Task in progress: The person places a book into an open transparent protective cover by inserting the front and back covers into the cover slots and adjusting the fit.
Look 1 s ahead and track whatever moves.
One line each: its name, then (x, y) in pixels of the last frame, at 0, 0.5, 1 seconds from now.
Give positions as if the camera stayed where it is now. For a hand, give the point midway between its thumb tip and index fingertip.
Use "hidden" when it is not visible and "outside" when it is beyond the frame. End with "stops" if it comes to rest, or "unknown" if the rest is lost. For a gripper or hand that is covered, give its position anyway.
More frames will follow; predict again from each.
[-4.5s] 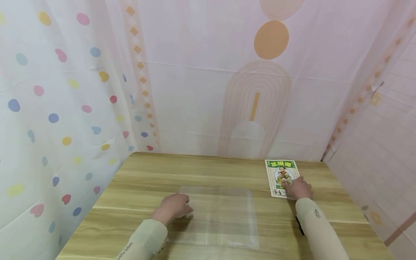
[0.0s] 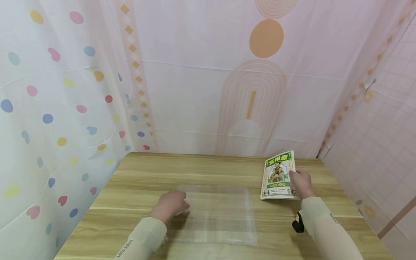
green and cream illustrated paperback book: (278, 176) (274, 179) (266, 190)
right hand: (281, 169) (280, 174) (272, 184)

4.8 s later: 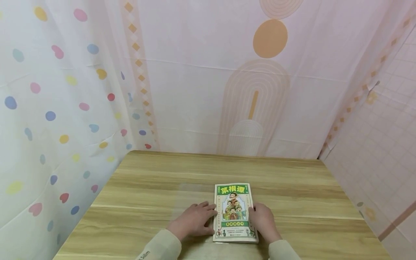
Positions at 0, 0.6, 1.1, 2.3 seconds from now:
left hand: (207, 222) (207, 222) (207, 221) (201, 212)
right hand: (240, 209) (243, 203) (242, 203) (243, 196)

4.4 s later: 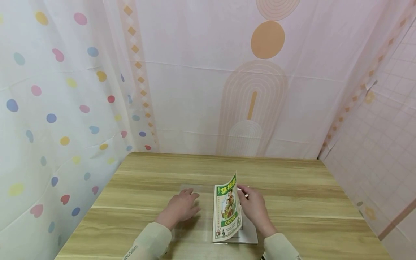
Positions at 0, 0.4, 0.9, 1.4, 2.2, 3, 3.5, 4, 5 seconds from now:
green and cream illustrated paperback book: (231, 211) (230, 211) (230, 212) (230, 212) (230, 211) (225, 210) (223, 210) (222, 210) (226, 211)
left hand: (189, 200) (190, 200) (191, 200) (192, 200) (194, 191) (193, 187) (188, 193) (187, 194) (185, 205)
right hand: (228, 187) (224, 186) (217, 187) (211, 185) (203, 187) (200, 195) (197, 200) unknown

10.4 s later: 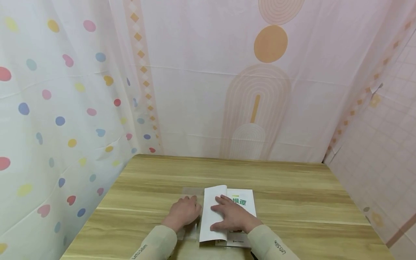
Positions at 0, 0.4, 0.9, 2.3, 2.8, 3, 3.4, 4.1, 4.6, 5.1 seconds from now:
transparent plastic book cover: (198, 216) (197, 216) (197, 212) (197, 213) (196, 207) (195, 203) (192, 197) (190, 195) stops
left hand: (187, 201) (187, 202) (188, 210) (187, 207) (189, 210) (190, 210) (190, 208) stops
right hand: (201, 217) (199, 216) (197, 217) (197, 217) (198, 217) (197, 217) (193, 217) (202, 215) stops

